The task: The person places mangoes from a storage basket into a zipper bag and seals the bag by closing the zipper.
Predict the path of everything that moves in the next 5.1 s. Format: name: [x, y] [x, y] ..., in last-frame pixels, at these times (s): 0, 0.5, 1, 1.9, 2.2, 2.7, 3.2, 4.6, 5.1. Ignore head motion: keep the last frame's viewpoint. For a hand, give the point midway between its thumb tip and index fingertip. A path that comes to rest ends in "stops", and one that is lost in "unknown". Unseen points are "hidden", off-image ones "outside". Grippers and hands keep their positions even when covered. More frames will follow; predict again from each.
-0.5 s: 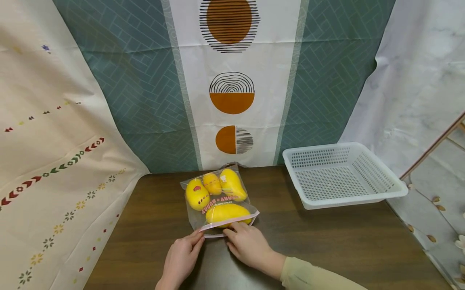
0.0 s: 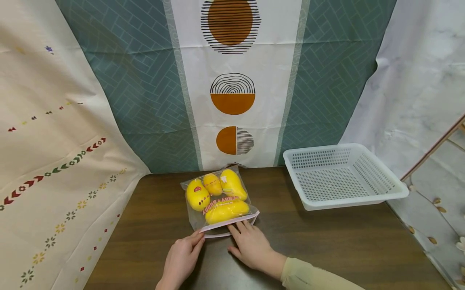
left hand: [203, 237] [203, 241] [192, 244] [195, 242] [193, 239] [191, 239] [192, 237] [190, 236] [188, 236]
right hand: [226, 239] [229, 242] [220, 241] [213, 236] [208, 232] [204, 233] [201, 236] [201, 233] [211, 231]

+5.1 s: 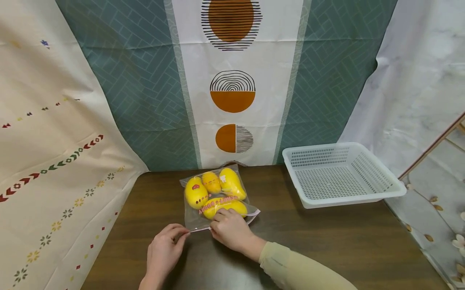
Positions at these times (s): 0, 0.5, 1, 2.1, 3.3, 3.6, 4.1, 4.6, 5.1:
left hand: [188, 235] [197, 234] [197, 233] [194, 234] [189, 233] [189, 233] [188, 232] stops
right hand: [210, 229] [210, 229] [207, 230] [207, 230] [221, 227] [226, 226] [235, 225] [244, 223] [248, 222]

